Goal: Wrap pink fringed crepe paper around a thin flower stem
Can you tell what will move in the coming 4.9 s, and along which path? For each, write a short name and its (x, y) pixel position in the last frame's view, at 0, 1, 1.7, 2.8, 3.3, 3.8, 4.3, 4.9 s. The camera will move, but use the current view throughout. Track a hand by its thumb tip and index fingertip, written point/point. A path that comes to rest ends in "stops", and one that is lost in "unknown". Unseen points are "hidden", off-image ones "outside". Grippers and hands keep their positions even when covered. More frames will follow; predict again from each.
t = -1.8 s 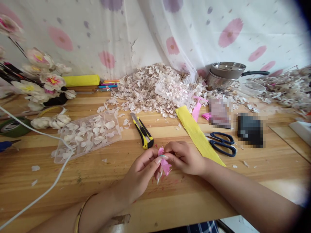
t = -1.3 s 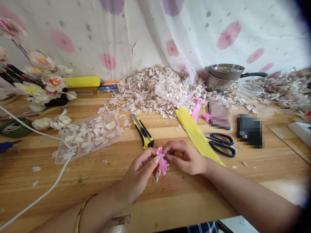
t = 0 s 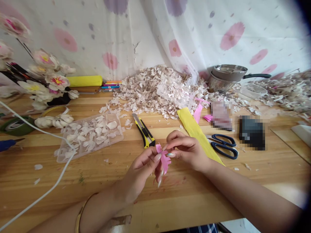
pink fringed crepe paper with thin stem: (163, 159) (169, 169) (170, 170) (166, 162) (162, 164) (162, 160) (165, 163) (166, 162)
left hand: (162, 155)/(166, 160) (167, 165)/(171, 170) (167, 166)/(170, 172) (163, 158)/(164, 165) (160, 158)/(166, 163) (161, 157)/(165, 159) (162, 158)/(166, 164) (164, 158)/(167, 165)
right hand: (169, 155)/(165, 150) (176, 164)/(168, 158) (173, 165)/(166, 161) (164, 157)/(166, 161) (168, 152)/(167, 159) (168, 159)/(163, 152) (167, 158)/(164, 156) (168, 155)/(170, 154)

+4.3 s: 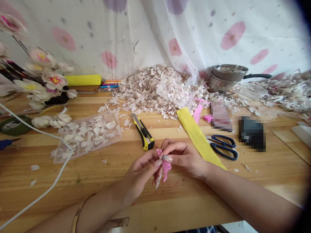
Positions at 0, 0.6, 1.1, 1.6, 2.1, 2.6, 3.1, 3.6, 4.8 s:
left hand: (161, 159)/(165, 165) (163, 160)/(166, 166) (162, 160)/(165, 168) (162, 160)/(164, 168) (162, 160)/(163, 169) (163, 160)/(165, 166) (165, 163)/(165, 168) (167, 164)/(169, 169) (166, 163)/(167, 171)
right hand: (166, 159)/(163, 157) (167, 156)/(170, 155) (164, 157)/(165, 162) (165, 157)/(168, 163) (165, 169)/(164, 162) (167, 167)/(166, 165) (169, 168)/(166, 166) (167, 159)/(172, 167) (167, 162)/(173, 169)

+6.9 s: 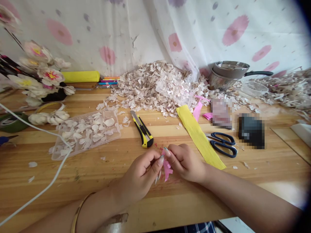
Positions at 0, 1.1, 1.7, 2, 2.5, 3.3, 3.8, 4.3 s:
pink fringed crepe paper with thin stem: (166, 166) (164, 162) (165, 165) (166, 166) (164, 164) (158, 158) stops
left hand: (163, 159)/(165, 168) (161, 157)/(164, 164) (163, 158)/(166, 165) (163, 159)/(165, 168) (162, 158)/(164, 166) (157, 152)/(159, 159) stops
right hand: (163, 153)/(170, 164) (166, 153)/(167, 160) (163, 152)/(169, 162) (163, 152)/(172, 163) (164, 152)/(169, 161) (161, 162)/(159, 159) (162, 162)/(161, 159) (163, 162)/(162, 162)

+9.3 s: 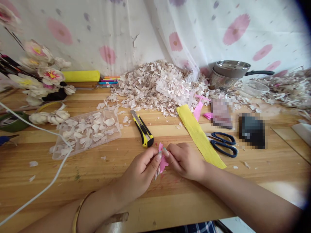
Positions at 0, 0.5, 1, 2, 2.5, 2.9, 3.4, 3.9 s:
right hand: (164, 153)/(168, 162) (163, 158)/(162, 158) (165, 155)/(166, 160) (165, 155)/(167, 167) (163, 156)/(163, 158) (164, 153)/(167, 164) (164, 156)/(164, 161) (167, 150)/(169, 158)

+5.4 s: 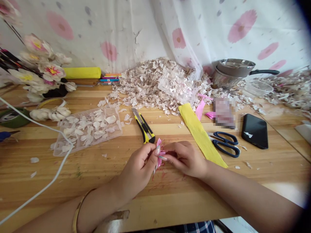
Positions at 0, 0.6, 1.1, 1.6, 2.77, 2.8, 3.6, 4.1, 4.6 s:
pink fringed crepe paper with thin stem: (160, 154) (159, 154) (162, 154) (160, 151) (159, 150) (160, 150) (163, 153) (164, 155) (165, 160)
left hand: (159, 150)/(159, 159) (159, 150)/(159, 159) (161, 153)/(163, 160) (159, 151)/(160, 155) (162, 150)/(163, 155) (162, 151)/(163, 155) (163, 157)/(167, 156) (165, 159)/(167, 167) (168, 162)/(168, 168)
right hand: (163, 158)/(160, 154) (165, 155)/(162, 156) (167, 153)/(168, 159) (164, 144)/(165, 153) (168, 150)/(163, 147) (168, 150)/(163, 146) (169, 157)/(165, 151) (170, 155)/(165, 153) (168, 157)/(164, 157)

